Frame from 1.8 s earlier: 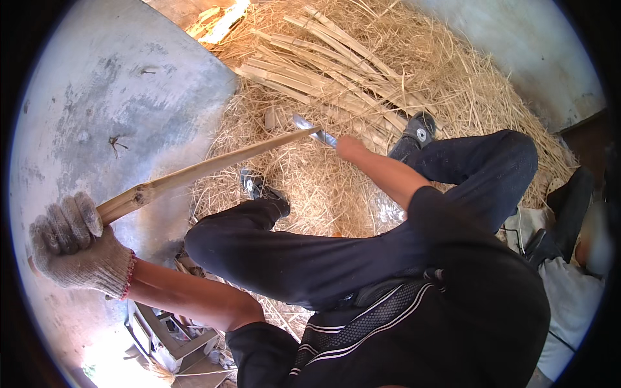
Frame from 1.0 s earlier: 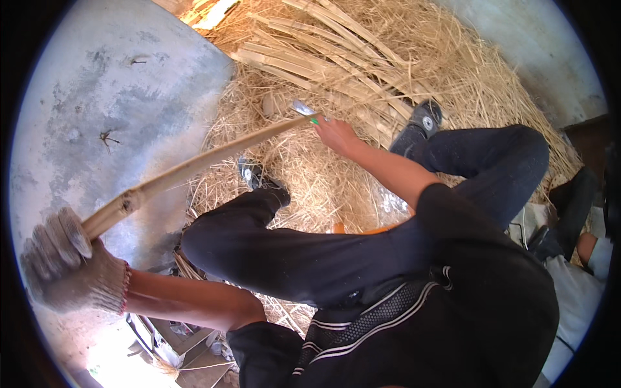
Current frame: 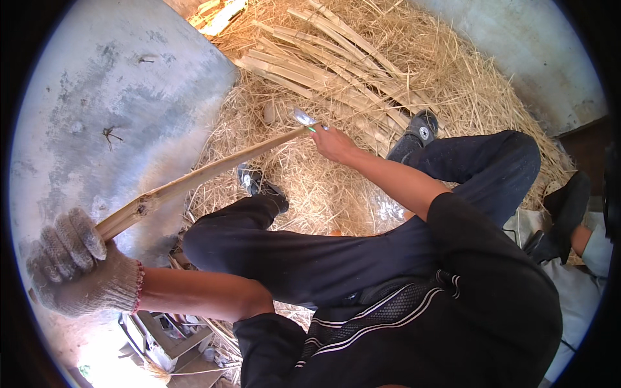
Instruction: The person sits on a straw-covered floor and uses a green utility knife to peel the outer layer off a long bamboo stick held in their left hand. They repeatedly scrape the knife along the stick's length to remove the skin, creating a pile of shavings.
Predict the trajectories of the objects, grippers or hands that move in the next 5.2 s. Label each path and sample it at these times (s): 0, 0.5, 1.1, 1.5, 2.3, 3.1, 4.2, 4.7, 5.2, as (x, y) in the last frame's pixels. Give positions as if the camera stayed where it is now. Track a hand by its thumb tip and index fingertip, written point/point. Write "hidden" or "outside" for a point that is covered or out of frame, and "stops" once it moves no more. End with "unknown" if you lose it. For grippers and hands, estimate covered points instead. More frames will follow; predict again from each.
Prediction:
long bamboo stick: (199, 176) (174, 186) (187, 190) (184, 180) (145, 136) (162, 97) (166, 111) stops
green utility knife: (311, 129) (370, 113) (315, 116) (322, 115) (347, 187) stops
large steel machete: (307, 119) (307, 119) (307, 119) (307, 119) (330, 146) (306, 118) (301, 122) (296, 122) (303, 123)
left hand: (37, 261)/(51, 258) (37, 241)/(61, 276) (41, 261)/(68, 288) (34, 249)/(52, 263) unknown
right hand: (313, 134)/(318, 132) (347, 108)/(348, 109) (305, 127)/(313, 133) (315, 125)/(321, 129) (356, 174)/(365, 162) (319, 129)/(334, 146) (311, 133)/(325, 150) (305, 132)/(317, 146) (309, 133)/(321, 142)

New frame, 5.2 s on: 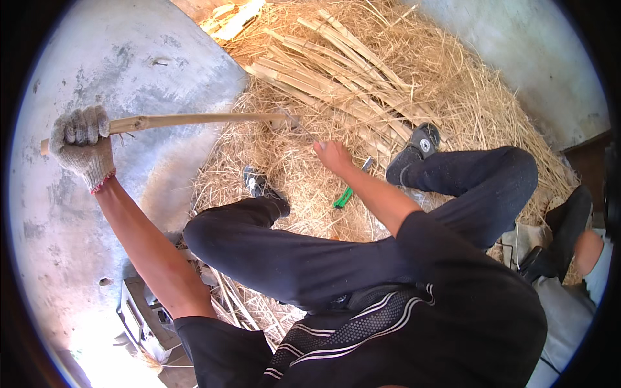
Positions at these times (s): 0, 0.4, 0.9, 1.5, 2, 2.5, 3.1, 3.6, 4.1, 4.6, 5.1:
long bamboo stick: (178, 119) (179, 119) (182, 105) (187, 101) (185, 105) (187, 110) (186, 132) (154, 157) (135, 185) (141, 200) (154, 206)
green utility knife: (346, 195) (346, 195) (346, 195) (346, 195) (346, 195) (346, 195) (346, 195) (335, 205) (310, 199) (192, 221) (166, 233)
large steel machete: (309, 134) (311, 133) (315, 140) (320, 136) (319, 142) (326, 137) (315, 151) stops
left hand: (68, 119)/(70, 146) (70, 115)/(72, 143) (75, 77)/(74, 107) (76, 74)/(76, 102) (76, 81)/(75, 109) (75, 98)/(78, 122) (72, 139)/(77, 151) (68, 164)/(83, 183) (69, 192)/(92, 205) (58, 203)/(88, 231) (66, 227)/(95, 253)
right hand: (313, 144)/(325, 153) (317, 142)/(330, 149) (323, 150)/(332, 160) (326, 142)/(329, 163) (326, 150)/(336, 162) (336, 146)/(339, 166) (355, 202)/(352, 199) (349, 208)/(346, 196) (345, 198)/(344, 190) (291, 186)/(294, 173) (229, 213)/(238, 204)

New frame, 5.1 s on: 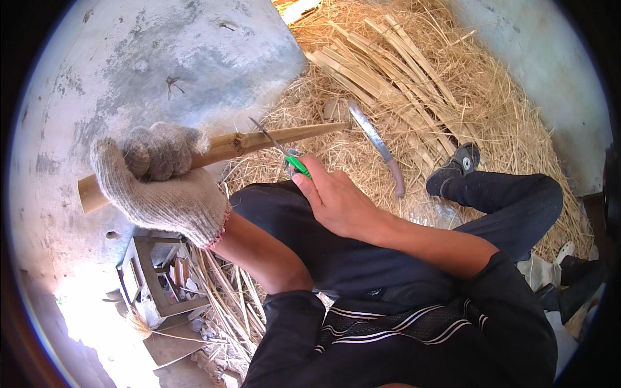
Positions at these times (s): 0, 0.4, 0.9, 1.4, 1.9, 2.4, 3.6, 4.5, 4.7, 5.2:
long bamboo stick: (238, 145) (236, 151) (254, 159) (256, 162) (255, 160) (260, 145) (253, 150) (258, 152) (251, 156) (251, 146)
green utility knife: (295, 163) (305, 156) (298, 167) (312, 166) (303, 172) (333, 149) (311, 148) (333, 149) (311, 146) (344, 133)
left hand: (107, 141)/(137, 183) (109, 153)/(142, 190) (122, 180)/(162, 211) (134, 199)/(168, 217) (142, 196)/(165, 208) (129, 147)/(155, 193) (129, 157)/(152, 195) (140, 183)/(163, 200) (139, 176)/(160, 199) (105, 157)/(142, 200)
right hand: (298, 179)/(306, 172) (308, 171)/(315, 165) (299, 175)/(305, 164) (310, 170)/(318, 161) (302, 181)/(306, 169) (321, 162)/(326, 155) (322, 161)/(323, 155) (321, 160)/(329, 157) (316, 157)/(323, 154) (339, 142)/(342, 140)

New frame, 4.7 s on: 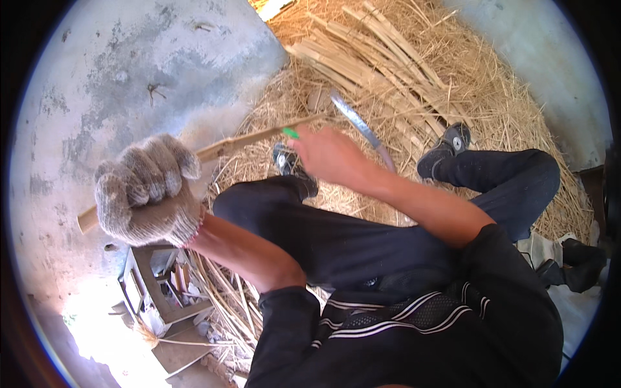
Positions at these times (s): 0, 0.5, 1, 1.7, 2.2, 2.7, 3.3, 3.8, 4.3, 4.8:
long bamboo stick: (223, 148) (223, 139) (228, 136) (238, 138) (234, 144) (234, 142) (216, 147) (229, 150) (219, 149) (219, 141)
green utility knife: (290, 133) (325, 120) (306, 145) (316, 133) (299, 135) (301, 130) (318, 127) (308, 141) (303, 135) (367, 128)
left hand: (113, 181)/(137, 202) (81, 166)/(120, 205) (71, 158)/(120, 188) (70, 166)/(129, 213) (72, 166)/(126, 211) (82, 160)/(122, 202) (91, 165)/(119, 199) (105, 188)/(130, 214) (103, 176)/(125, 205) (102, 138)/(126, 179)
right hand: (301, 145)/(309, 141) (324, 128)/(327, 126) (307, 158)/(314, 155) (318, 141)/(325, 141) (311, 140)/(319, 141) (303, 137)/(311, 135) (321, 137)/(324, 138) (309, 150)/(316, 148) (307, 143)/(315, 138) (369, 135)/(373, 133)

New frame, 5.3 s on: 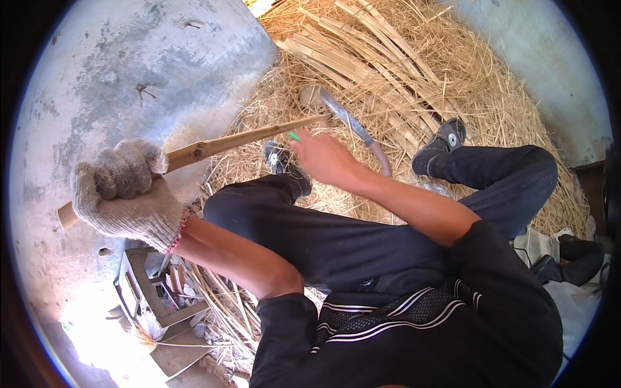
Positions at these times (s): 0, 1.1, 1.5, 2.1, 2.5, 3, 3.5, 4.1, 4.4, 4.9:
long bamboo stick: (209, 148) (216, 132) (213, 130) (201, 95) (196, 110) (195, 105) (192, 113) (195, 116) (192, 127) (185, 135)
green utility knife: (293, 136) (323, 134) (337, 136) (325, 104) (304, 114) (313, 111) (370, 128) (346, 122) (333, 119) (248, 135)
left hand: (87, 161)/(111, 203) (108, 124)/(126, 164) (104, 131)/(122, 173) (71, 94)/(99, 104) (76, 113)/(105, 131) (77, 122)/(112, 148) (80, 122)/(108, 145) (79, 138)/(99, 143) (83, 148)/(108, 155) (85, 154)/(125, 175)
right hand: (296, 144)/(302, 139) (322, 143)/(323, 139) (338, 145)/(340, 144) (322, 106)/(325, 114) (303, 119)/(308, 118) (318, 124)/(322, 123) (344, 123)/(347, 120) (323, 126)/(328, 125) (332, 127)/(337, 122) (249, 147)/(257, 138)

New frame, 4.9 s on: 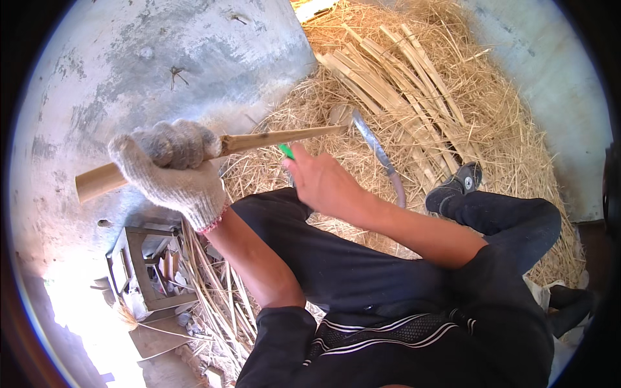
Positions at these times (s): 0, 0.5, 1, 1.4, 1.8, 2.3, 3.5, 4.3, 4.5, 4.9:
long bamboo stick: (233, 144) (249, 170) (268, 169) (258, 158) (269, 165) (265, 170) (256, 166) (240, 151) (236, 166) (254, 168)
green utility knife: (286, 150) (283, 177) (340, 175) (356, 176) (310, 180) (296, 196) (341, 128) (321, 157) (308, 172) (297, 189)
left hand: (118, 139)/(159, 170) (154, 196)/(187, 204) (196, 197)/(203, 208) (168, 189)/(185, 196) (183, 192)/(167, 129) (191, 203)/(186, 174) (186, 179)/(188, 167) (163, 132)/(161, 134) (120, 134)/(124, 154) (181, 137)/(149, 152)
right hand: (286, 163)/(294, 155) (300, 188)/(311, 182) (332, 184)/(343, 181) (360, 187)/(373, 182) (315, 200)/(324, 188) (306, 212)/(314, 202) (299, 166)/(302, 158) (298, 175)/(309, 160) (301, 190)/(307, 171) (307, 204)/(319, 201)

